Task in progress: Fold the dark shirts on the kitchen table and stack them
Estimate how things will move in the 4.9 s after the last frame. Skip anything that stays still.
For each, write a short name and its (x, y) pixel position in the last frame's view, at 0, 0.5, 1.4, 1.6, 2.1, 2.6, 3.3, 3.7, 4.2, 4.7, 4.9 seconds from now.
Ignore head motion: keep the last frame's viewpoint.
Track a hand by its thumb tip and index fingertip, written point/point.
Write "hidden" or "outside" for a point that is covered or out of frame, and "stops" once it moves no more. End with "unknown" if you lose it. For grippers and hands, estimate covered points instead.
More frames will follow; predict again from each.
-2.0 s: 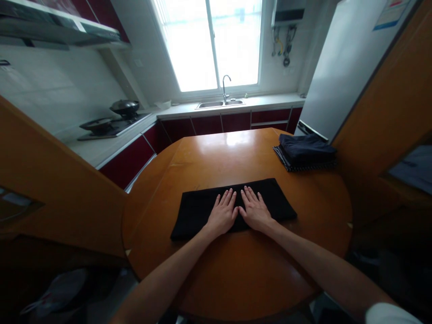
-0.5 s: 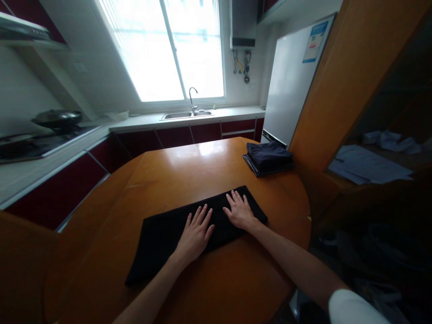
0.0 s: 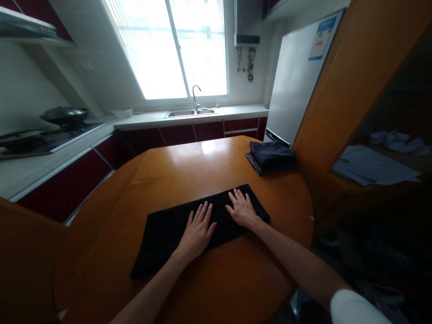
black shirt with white stripes: (204, 225) (204, 225) (204, 225) (202, 224) (201, 224) (184, 230) (191, 229) (184, 230) (169, 238) (169, 241) (173, 241)
left hand: (214, 223)/(213, 206) (214, 223)/(213, 207) (214, 223)/(213, 208) (214, 223)/(213, 208) (214, 224)/(213, 208) (212, 212)/(205, 197) (224, 213)/(222, 194) (185, 215)/(179, 193) (149, 248)/(148, 226) (148, 244)/(147, 224) (178, 231)/(180, 213)
right hand: (226, 206)/(230, 193) (226, 206)/(230, 193) (254, 194)/(253, 195) (251, 195)/(253, 200) (247, 198)/(243, 190) (214, 217)/(215, 196) (237, 191)/(233, 189) (201, 188)/(200, 194) (186, 203)/(189, 206) stops

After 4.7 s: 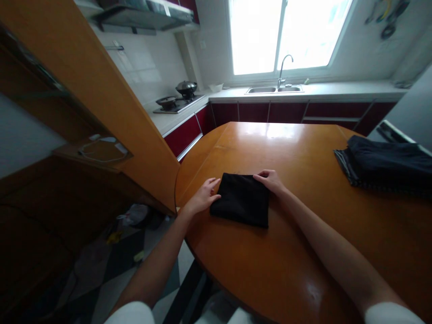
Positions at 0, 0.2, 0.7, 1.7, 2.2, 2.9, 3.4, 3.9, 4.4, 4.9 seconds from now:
black shirt with white stripes: (242, 199) (246, 201) (246, 201) (246, 201) (241, 196) (251, 202) (290, 209) (359, 218) outside outside
left hand: (223, 193)/(224, 178) (246, 195)/(251, 181) (244, 190)/(246, 178) (240, 189)/(245, 179) (245, 226)/(252, 208) (238, 184)/(235, 178) (267, 188)/(269, 176) (311, 185)/(304, 177) (398, 144)/(387, 138) (396, 110)/(386, 112)
right hand: (254, 176)/(256, 178) (254, 176)/(256, 178) (251, 178)/(248, 171) (254, 217)/(256, 198) (260, 184)/(267, 190) (269, 191)/(271, 192) (306, 199)/(307, 195) (387, 216)/(388, 206) outside outside

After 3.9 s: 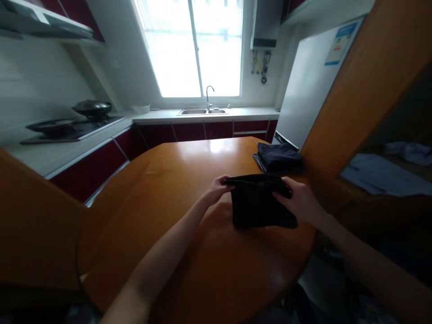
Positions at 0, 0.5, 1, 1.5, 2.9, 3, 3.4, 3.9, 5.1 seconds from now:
black shirt with white stripes: (261, 201) (294, 155) (286, 141) (277, 154) stops
left hand: (236, 188)/(232, 182) (271, 147)/(267, 145) (270, 128)/(266, 129) (265, 140)/(261, 141) (218, 178)/(216, 172) (214, 182)/(214, 176) (214, 192)/(215, 183) (217, 193)/(217, 184) (214, 186)/(213, 192)
right hand: (275, 193)/(275, 186) (311, 150)/(313, 144) (295, 130)/(297, 130) (284, 141)/(288, 142) (232, 176)/(230, 171) (227, 180)/(226, 175) (219, 191)/(218, 182) (218, 192)/(217, 184) (245, 168)/(241, 163)

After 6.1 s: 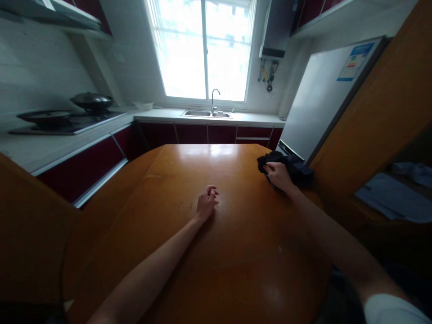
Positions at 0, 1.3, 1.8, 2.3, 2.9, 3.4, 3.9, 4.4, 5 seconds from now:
black shirt with white stripes: (273, 163) (236, 190) (232, 198) (230, 225) (224, 221) (223, 219) (222, 219) (161, 109) (167, 174)
left hand: (214, 190)/(217, 190) (212, 193)/(216, 191) (207, 171)/(208, 171) (215, 230)/(223, 217) (172, 216)/(179, 217) (243, 201)/(240, 199) (194, 204)/(198, 203) (142, 56)/(152, 59) (131, 223)/(146, 211)
right hand: (263, 166)/(265, 172) (258, 178)/(256, 183) (254, 143)/(254, 146) (227, 208)/(231, 205) (239, 200)/(240, 199) (249, 199)/(247, 196) (244, 202)/(242, 208) (250, 195)/(245, 204) (243, 205)/(242, 211)

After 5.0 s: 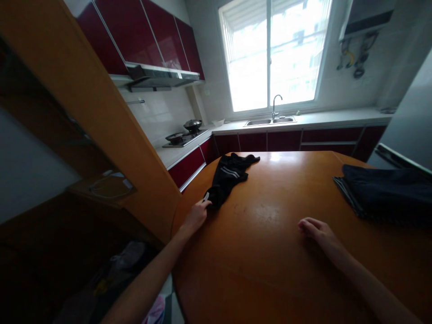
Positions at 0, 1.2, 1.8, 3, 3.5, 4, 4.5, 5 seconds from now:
black shirt with white stripes: (228, 176) (216, 192) stops
navy blue shirt: (387, 187) (387, 187) (398, 185) (284, 226) (288, 218) (288, 214) (289, 237) (276, 236)
left hand: (204, 207)/(213, 202) (214, 201)/(212, 194) (260, 205)/(263, 203) (261, 206)/(264, 208) (247, 199)/(245, 187) (259, 203)/(263, 199) (272, 223)/(276, 219) (262, 217)/(265, 212)
right hand: (301, 222)/(301, 229) (337, 198)/(334, 196) (367, 192)/(377, 190) (309, 206)/(307, 212) (334, 219)/(329, 213) (307, 230)/(295, 218) (296, 221)/(291, 213) (272, 241)/(275, 229)

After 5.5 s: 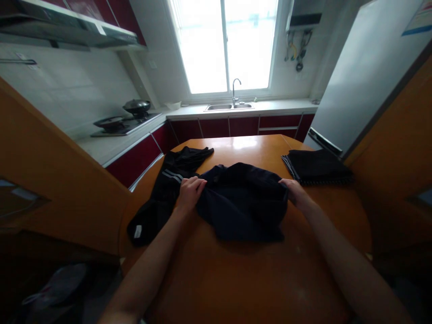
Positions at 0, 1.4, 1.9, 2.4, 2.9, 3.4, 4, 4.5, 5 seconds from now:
navy blue shirt: (242, 201) (200, 173) (161, 117) (172, 184) (175, 171) (164, 184) (167, 179) stops
plain black garment: (319, 164) (319, 164) (319, 164) (319, 164) (319, 164) (319, 164) (319, 164) (320, 162) (280, 166)
left hand: (205, 182)/(206, 185) (197, 96)/(204, 97) (137, 127)/(145, 131) (176, 213)/(175, 198) (178, 186)/(174, 180) (202, 187)/(202, 178) (160, 175)/(153, 164) (227, 192)/(230, 189) (217, 183)/(219, 180)
right hand: (278, 185)/(277, 188) (264, 186)/(259, 195) (260, 190)/(257, 199) (256, 196)/(256, 202) (255, 198)/(256, 203) (255, 197)/(256, 202) (257, 191)/(257, 194) (305, 171)/(306, 171) (246, 205)/(246, 210)

